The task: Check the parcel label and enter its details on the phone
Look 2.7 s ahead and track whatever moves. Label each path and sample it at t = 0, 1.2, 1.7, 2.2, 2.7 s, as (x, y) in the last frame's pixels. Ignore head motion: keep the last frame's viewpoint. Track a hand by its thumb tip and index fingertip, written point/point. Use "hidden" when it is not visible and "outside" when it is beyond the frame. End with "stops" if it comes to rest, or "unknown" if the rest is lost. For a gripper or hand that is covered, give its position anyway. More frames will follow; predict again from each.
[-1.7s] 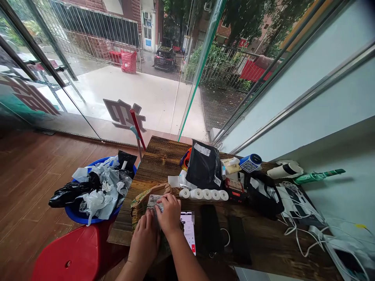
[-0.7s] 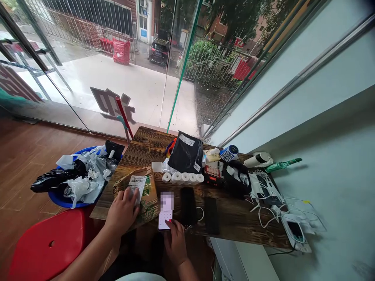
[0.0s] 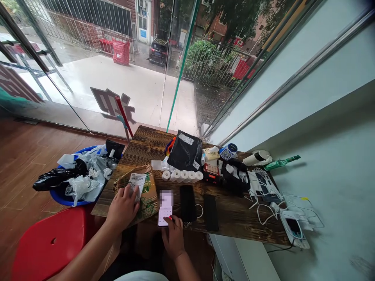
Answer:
right hand: (165, 228)/(164, 218) (166, 224)/(165, 214) (164, 219)/(166, 207) (167, 215)/(168, 204) (169, 217)/(172, 206)

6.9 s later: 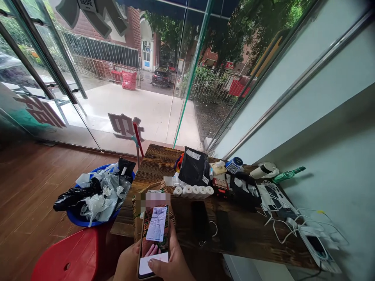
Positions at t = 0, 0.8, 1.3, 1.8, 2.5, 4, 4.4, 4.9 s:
smartphone with lit screen: (155, 238) (149, 236) (149, 235) (149, 234) (184, 226) stops
brown and green parcel with white label: hidden hidden (137, 218) (138, 217) (154, 212) (153, 211) (151, 210) (149, 210)
right hand: (152, 264)/(163, 219) (146, 261)/(161, 217) (147, 251)/(159, 214) (152, 242)/(159, 215) (197, 233)/(191, 212) (155, 208)/(151, 200) (152, 212)/(147, 203) (150, 215)/(150, 195)

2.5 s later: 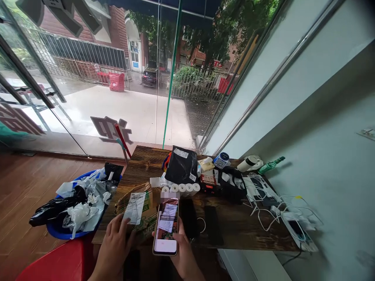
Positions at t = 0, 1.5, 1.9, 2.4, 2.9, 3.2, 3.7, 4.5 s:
brown and green parcel with white label: (136, 215) (137, 214) (135, 214) (133, 214) (135, 211) (136, 211) (135, 209) (136, 206)
left hand: (132, 229)/(130, 219) (129, 196)/(128, 197) (129, 193)/(128, 194) (132, 202)/(136, 200) (129, 217)/(140, 212) (132, 222)/(141, 210) (131, 216)/(141, 205) (135, 217)/(137, 206)
right hand: (175, 232)/(174, 211) (138, 212)/(134, 203) (136, 216)/(131, 207) (133, 219)/(134, 199) (131, 221)/(141, 194) (137, 209)/(141, 192) (135, 215)/(143, 190) (135, 218)/(138, 199)

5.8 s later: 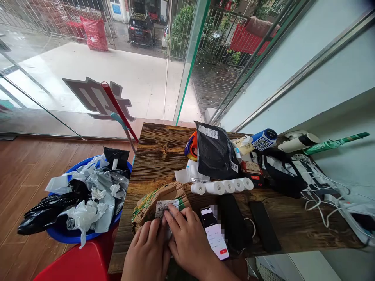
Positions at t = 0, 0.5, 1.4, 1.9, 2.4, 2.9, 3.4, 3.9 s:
right hand: (171, 237)/(164, 213) (170, 234)/(167, 207) (170, 220)/(166, 205) (174, 222)/(170, 204) (171, 220)/(167, 209) (172, 218)/(168, 205) (170, 215)/(166, 206) (169, 209)/(167, 211)

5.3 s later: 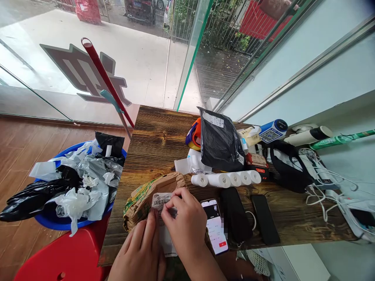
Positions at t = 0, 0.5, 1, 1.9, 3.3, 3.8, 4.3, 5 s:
brown and green parcel with white label: (159, 219) (159, 217) (160, 217) (163, 224) (163, 231) stops
left hand: (161, 246)/(158, 220) (159, 241)/(160, 215) (158, 244)/(160, 216) (157, 238)/(163, 211) (160, 243)/(165, 212) (161, 242)/(165, 212) stops
right hand: (171, 206)/(167, 210) (171, 204)/(169, 210) (170, 203)/(170, 207) (167, 200)/(164, 196) (166, 200)/(164, 196) (168, 201)/(165, 196) (173, 203)/(166, 195) (173, 203)/(166, 196)

